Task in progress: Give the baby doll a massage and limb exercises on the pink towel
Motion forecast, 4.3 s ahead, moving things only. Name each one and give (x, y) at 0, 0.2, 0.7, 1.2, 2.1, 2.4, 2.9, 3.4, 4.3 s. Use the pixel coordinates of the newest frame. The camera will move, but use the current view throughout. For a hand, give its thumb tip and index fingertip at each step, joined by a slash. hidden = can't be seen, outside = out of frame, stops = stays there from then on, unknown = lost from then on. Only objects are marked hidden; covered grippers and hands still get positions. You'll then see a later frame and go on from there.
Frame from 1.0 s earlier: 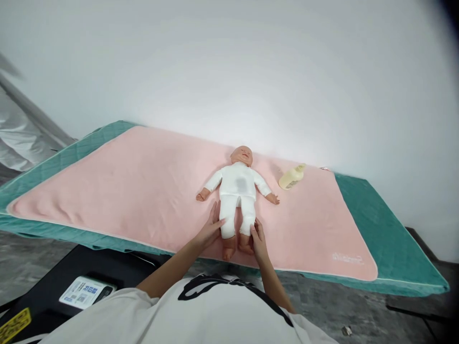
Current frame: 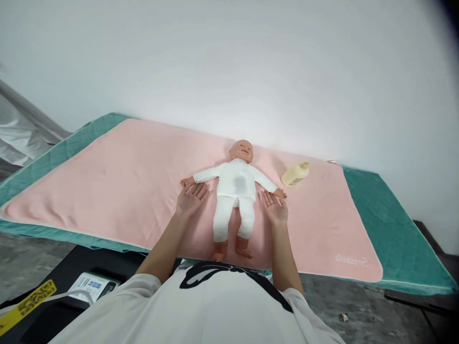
left hand: (192, 185)/(197, 181) (195, 186)/(198, 182) (220, 141)/(220, 138) (240, 139)/(238, 138) (240, 144)/(236, 142) (239, 143)/(236, 141) (236, 142)/(236, 140) (240, 144)/(236, 141) (235, 142)/(236, 140)
right hand: (278, 198)/(272, 191) (275, 200)/(270, 194) (267, 162)/(266, 159) unknown

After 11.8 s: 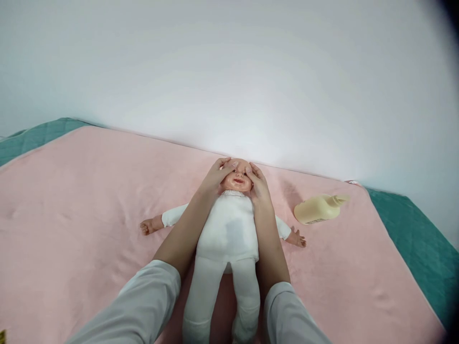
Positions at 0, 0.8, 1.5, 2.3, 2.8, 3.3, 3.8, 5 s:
left hand: (237, 162)/(233, 160) (237, 165)/(232, 161) (233, 165)/(233, 161) (232, 163)/(232, 158) (234, 173)/(227, 160) (240, 189)/(227, 163) (240, 185)/(230, 162) (233, 181)/(227, 163)
right hand: (247, 168)/(250, 164) (247, 169)/(250, 164) (249, 172)/(250, 163) (251, 169)/(250, 164) (253, 177)/(257, 165) (245, 192)/(256, 175) (240, 186)/(254, 171) (249, 186)/(253, 171)

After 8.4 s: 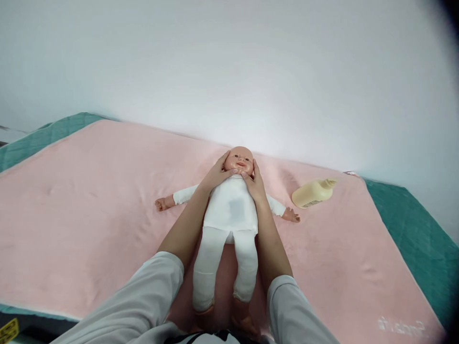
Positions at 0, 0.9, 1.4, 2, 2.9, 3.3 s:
left hand: (238, 169)/(229, 151) (230, 160)/(228, 152) (238, 168)/(229, 151) (239, 170)/(229, 151) (234, 165)/(229, 151) (238, 168)/(230, 151)
right hand: (241, 171)/(253, 158) (252, 168)/(253, 159) (239, 172)/(254, 158) (241, 171)/(254, 158) (251, 170)/(253, 159) (248, 169)/(254, 158)

